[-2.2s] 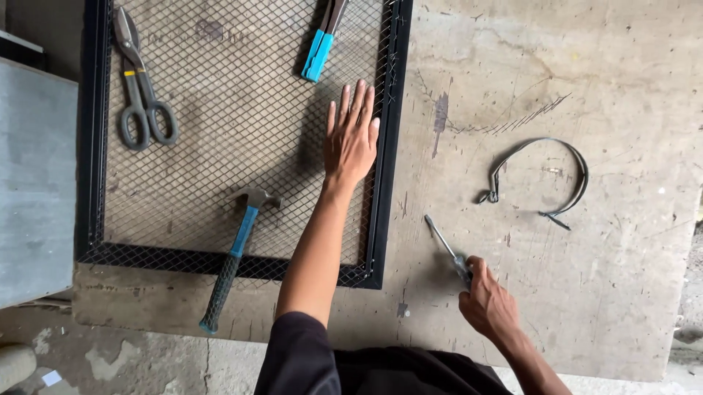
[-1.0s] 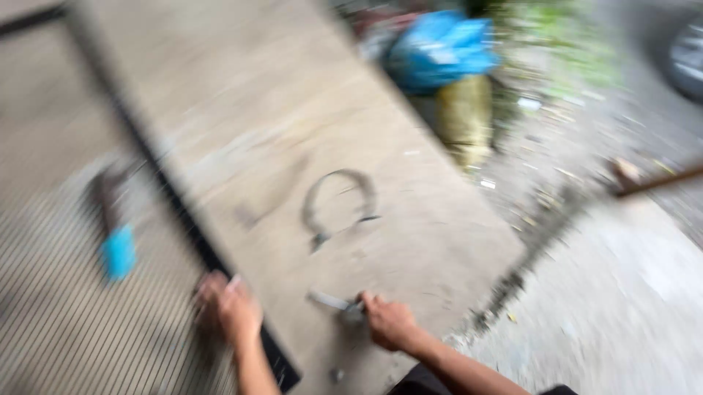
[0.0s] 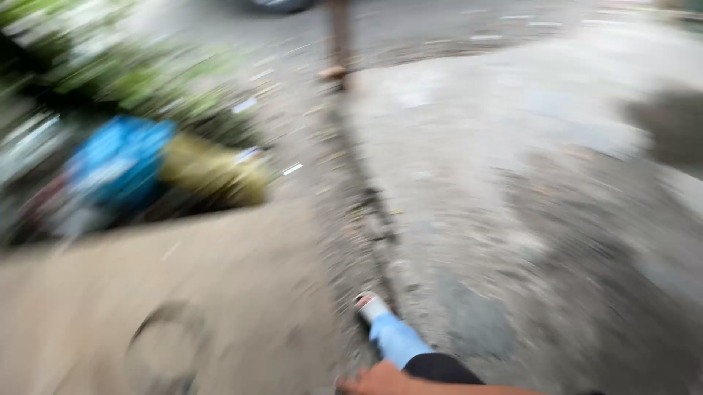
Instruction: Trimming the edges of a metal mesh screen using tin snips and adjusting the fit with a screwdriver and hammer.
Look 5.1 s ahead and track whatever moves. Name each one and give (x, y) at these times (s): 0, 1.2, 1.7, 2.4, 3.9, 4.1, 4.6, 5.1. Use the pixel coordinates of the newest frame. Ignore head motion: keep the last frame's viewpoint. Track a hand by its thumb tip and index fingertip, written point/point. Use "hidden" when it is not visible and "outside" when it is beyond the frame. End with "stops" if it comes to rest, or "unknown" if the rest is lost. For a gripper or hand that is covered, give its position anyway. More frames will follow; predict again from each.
left hand: (225, 391)/outside outside outside outside outside outside outside outside
right hand: (360, 390)/(333, 369) (262, 393)/(239, 392) outside outside outside outside outside outside

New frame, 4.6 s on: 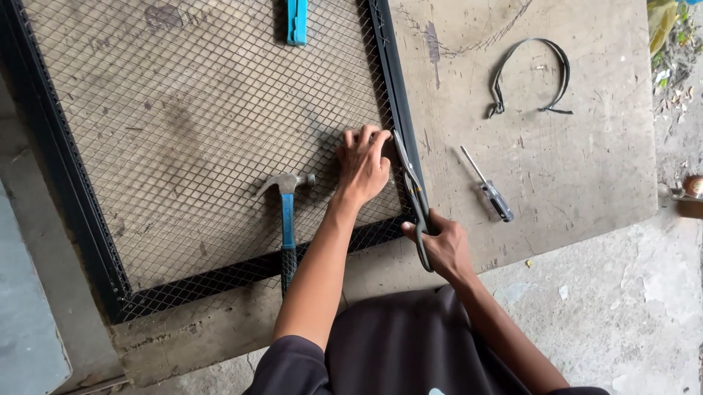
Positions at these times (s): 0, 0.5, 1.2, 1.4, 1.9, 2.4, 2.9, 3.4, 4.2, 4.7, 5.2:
grey-handled tin snips: (415, 200) (416, 198) (454, 196) (504, 181) (543, 144) (542, 155) stops
clear-handled screwdriver: (485, 184) (485, 184) (485, 184) (485, 184) (485, 184) (490, 178) (488, 175) (440, 129) (433, 124) stops
left hand: (378, 159)/(388, 141) (376, 159)/(386, 139) (377, 157)/(387, 138) (391, 153)/(390, 123) (394, 169)/(383, 136) (422, 212)/(389, 186) (438, 172)/(383, 156) (425, 164)/(388, 136) stops
right hand: (400, 226)/(422, 238) (401, 226)/(421, 226) (430, 208)/(443, 219) (480, 202)/(493, 211) (546, 184)/(553, 167) (508, 215)/(505, 179) (503, 191)/(493, 171) (457, 132)/(446, 125) (449, 116)/(440, 113) (435, 136)/(439, 135) (453, 126)/(449, 120)

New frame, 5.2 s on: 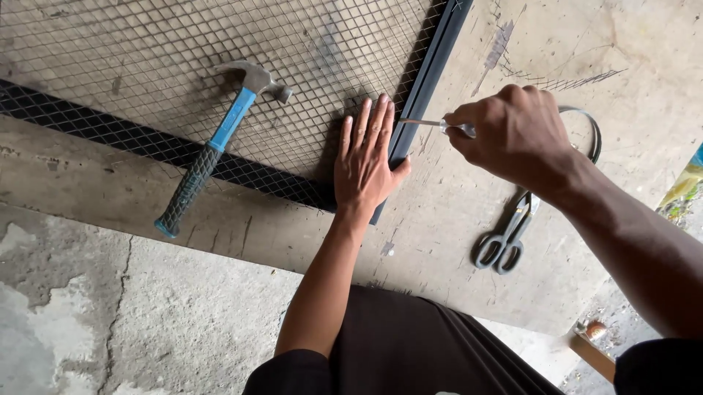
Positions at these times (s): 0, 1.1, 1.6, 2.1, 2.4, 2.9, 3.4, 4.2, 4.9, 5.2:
clear-handled screwdriver: (443, 124) (435, 139) (437, 141) (435, 139) (435, 144) (433, 153) (431, 156) (427, 166) (449, 123) (448, 122)
left hand: (408, 160)/(390, 103) (411, 156)/(382, 102) (411, 155)/(381, 102) (408, 158)/(382, 101) (408, 159)/(382, 101) (408, 160)/(381, 101) (406, 159)/(380, 101) (403, 177)/(367, 122) (419, 139)/(388, 84) (421, 135)/(387, 84)
right hand: (460, 137)/(459, 129) (454, 140)/(448, 138) (451, 146)/(447, 137) (455, 151)/(456, 149) (429, 149)/(438, 155) (450, 167)/(448, 163) (444, 171)/(450, 174) (442, 180)/(443, 171) (469, 142)/(462, 129) (467, 123)/(458, 118)

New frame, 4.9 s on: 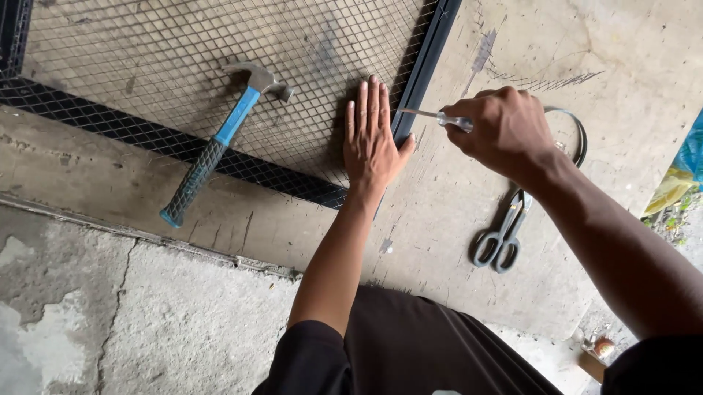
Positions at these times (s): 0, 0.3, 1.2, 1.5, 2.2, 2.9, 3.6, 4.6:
clear-handled screwdriver: (440, 116) (439, 115) (437, 113) (420, 110) (439, 103) (426, 80) (444, 91) (456, 90)
left hand: (413, 137)/(382, 85) (415, 133)/(382, 84) (415, 133)/(381, 85) (414, 132)/(381, 85) (414, 134)/(383, 85) (413, 135)/(383, 82) (419, 119)/(392, 72) (420, 118)/(391, 71)
right hand: (459, 132)/(452, 121) (457, 114)/(448, 111) (454, 116)/(446, 110) (451, 104)/(453, 133) (459, 104)/(450, 98) (461, 67)/(442, 74) (463, 97)/(456, 89) (474, 92)/(465, 85)

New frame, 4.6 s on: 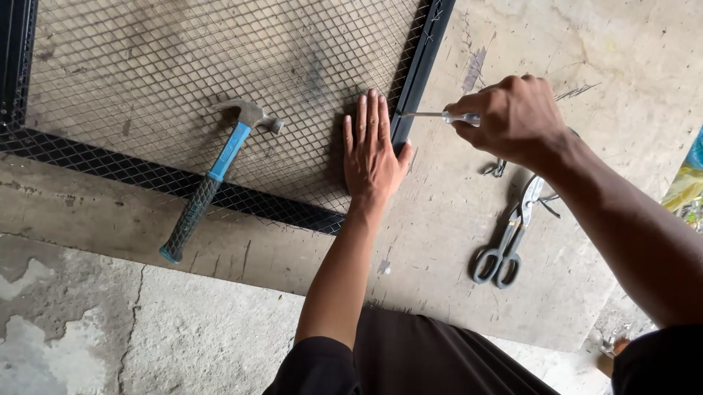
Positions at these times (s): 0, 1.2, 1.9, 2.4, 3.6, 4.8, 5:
clear-handled screwdriver: (445, 115) (401, 118) (442, 106) (415, 100) (442, 94) (433, 93) (415, 93)
left hand: (412, 140)/(380, 97) (412, 142)/(381, 96) (411, 141)/(389, 101) (409, 140)/(390, 100) (413, 122)/(390, 88) stops
right hand: (462, 117)/(453, 110) (444, 97)/(440, 127) (459, 109)/(450, 100) (444, 114)/(441, 115) (456, 96)/(448, 86) (454, 89)/(448, 85) (450, 78)/(442, 102)

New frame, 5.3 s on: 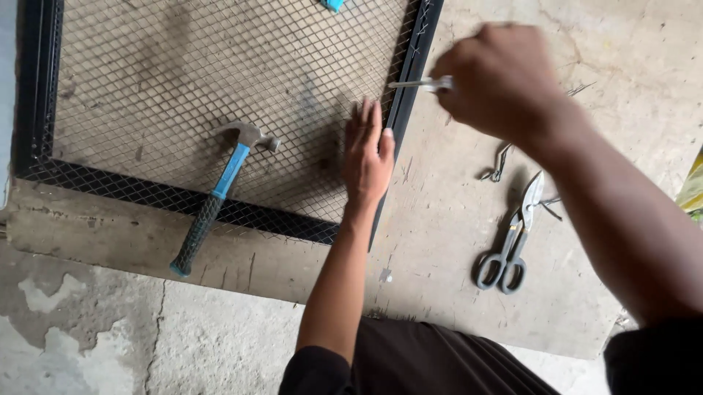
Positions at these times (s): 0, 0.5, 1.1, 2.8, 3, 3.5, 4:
clear-handled screwdriver: (426, 84) (491, 275) (481, 269) (472, 290) stops
left hand: (389, 131)/(372, 102) (393, 128)/(380, 97) (389, 224)/(364, 194) (458, 39)/outside (476, 37)/outside (470, 18)/(480, 3) outside
right hand: (453, 78)/(444, 88) (497, 286)/(493, 278) (492, 282)/(491, 283) (466, 304)/(475, 293) (472, 297)/(478, 291) (472, 299)/(476, 293) (468, 301)/(474, 294)

